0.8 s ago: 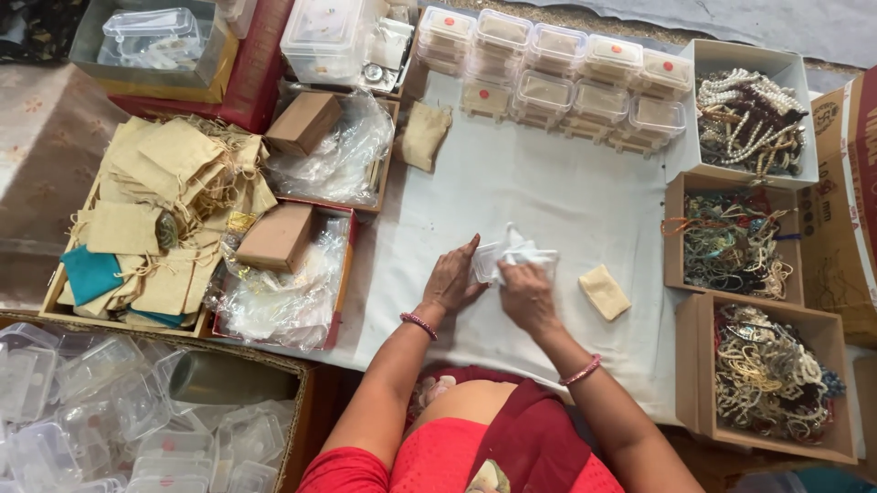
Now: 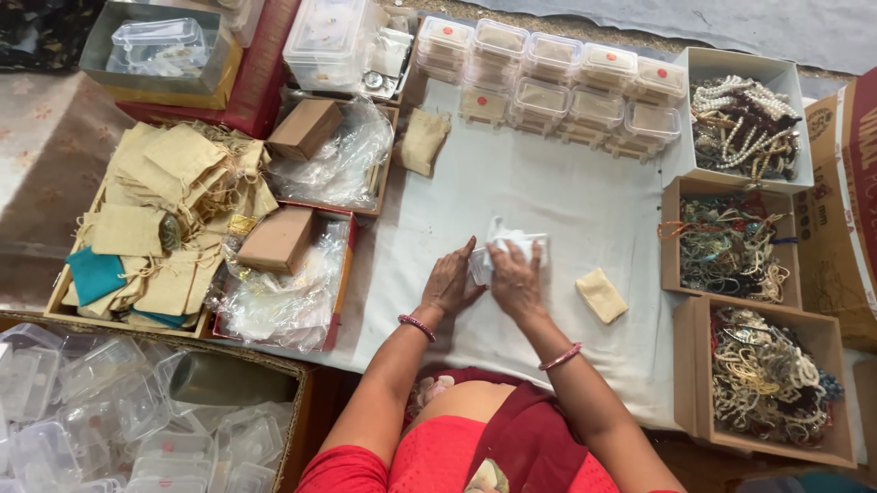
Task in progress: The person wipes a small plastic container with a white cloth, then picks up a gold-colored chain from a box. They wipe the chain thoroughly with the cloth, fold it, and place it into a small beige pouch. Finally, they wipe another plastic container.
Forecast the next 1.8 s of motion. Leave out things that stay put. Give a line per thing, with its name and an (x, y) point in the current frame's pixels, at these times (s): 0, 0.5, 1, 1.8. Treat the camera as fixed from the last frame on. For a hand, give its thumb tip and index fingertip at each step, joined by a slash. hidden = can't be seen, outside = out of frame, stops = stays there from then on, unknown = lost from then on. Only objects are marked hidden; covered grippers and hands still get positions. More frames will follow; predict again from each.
white cloth: (518, 246) (507, 265) (532, 251) (532, 245)
right hand: (494, 267)/(487, 244) (481, 292)/(473, 272) (506, 256)/(507, 254) (510, 263)/(506, 246)

